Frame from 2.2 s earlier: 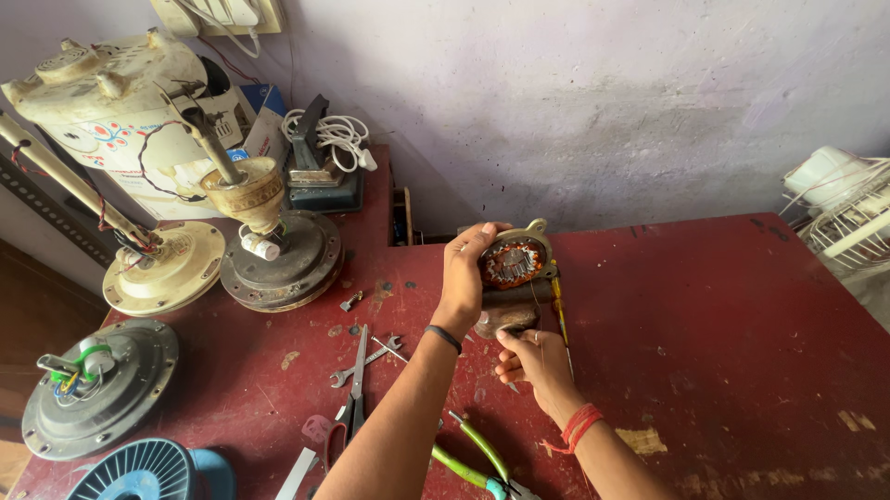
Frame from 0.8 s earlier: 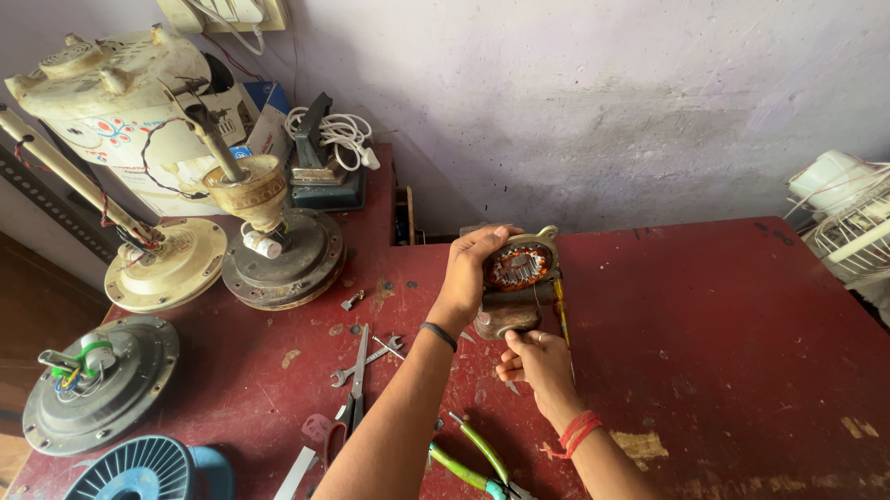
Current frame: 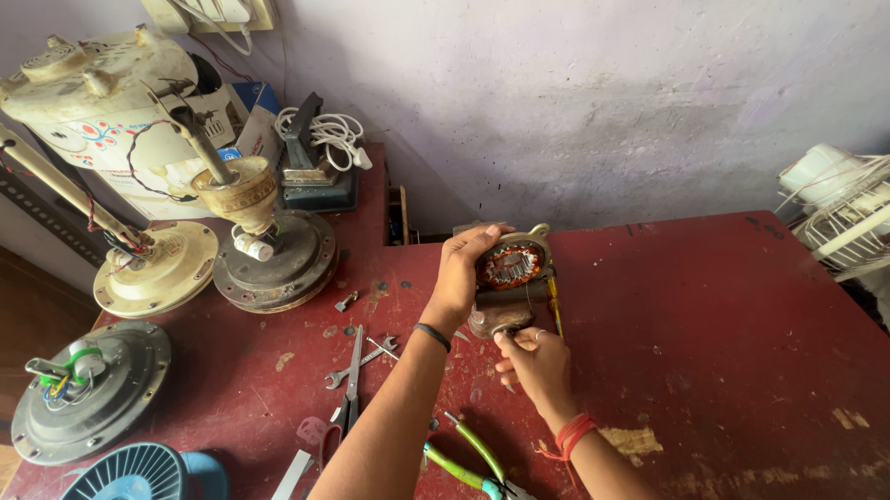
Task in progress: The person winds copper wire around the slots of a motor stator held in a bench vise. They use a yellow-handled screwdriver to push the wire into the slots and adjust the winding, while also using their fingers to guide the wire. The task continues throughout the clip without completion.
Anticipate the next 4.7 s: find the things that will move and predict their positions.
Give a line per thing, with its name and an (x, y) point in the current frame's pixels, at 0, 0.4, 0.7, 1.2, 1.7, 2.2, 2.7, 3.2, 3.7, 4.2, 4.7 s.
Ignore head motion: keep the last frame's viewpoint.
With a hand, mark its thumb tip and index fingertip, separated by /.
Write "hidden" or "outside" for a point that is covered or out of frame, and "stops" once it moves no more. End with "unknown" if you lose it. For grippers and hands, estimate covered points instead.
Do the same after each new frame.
yellow-handled screwdriver: (556, 312) (556, 312) (555, 311) (602, 298) (579, 300) (571, 304) (557, 326) (561, 326) (661, 284) (640, 291) (608, 345)
left hand: (493, 230)/(514, 233) (492, 228)/(513, 232) (493, 229)/(514, 233) (496, 229)/(515, 233) (494, 229)/(513, 233) (495, 227)/(514, 232) (494, 228)/(514, 233) (493, 226)/(513, 231) (444, 278)/(446, 268) (508, 249)/(499, 220) (494, 228)/(509, 226)
right hand: (502, 335)/(504, 346) (505, 329)/(506, 325) (561, 306)/(570, 304) (604, 293)/(607, 288) (588, 297)/(586, 294) (577, 300)/(579, 290) (569, 339)/(593, 336) (572, 333)/(572, 320) (647, 297)/(646, 291) (636, 287)/(634, 283) (577, 333)/(597, 318)

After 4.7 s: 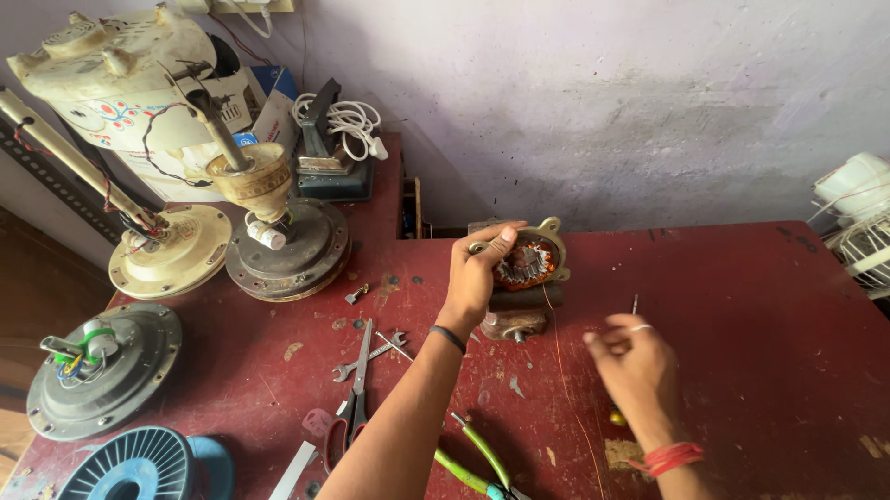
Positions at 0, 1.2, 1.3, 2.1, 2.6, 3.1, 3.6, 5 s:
left hand: (510, 231)/(525, 228) (524, 235)/(535, 232) (520, 236)/(533, 232) (525, 241)/(533, 232) (518, 247)/(517, 259) (518, 247)/(523, 257) (559, 239)/(558, 228) (528, 239)/(532, 230)
right hand: (589, 340)/(610, 326) (514, 334)/(517, 351) (513, 333)/(513, 351) (516, 334)/(522, 360) (512, 332)/(521, 359) (515, 331)/(514, 349) (517, 334)/(511, 348) (509, 339)/(515, 345)

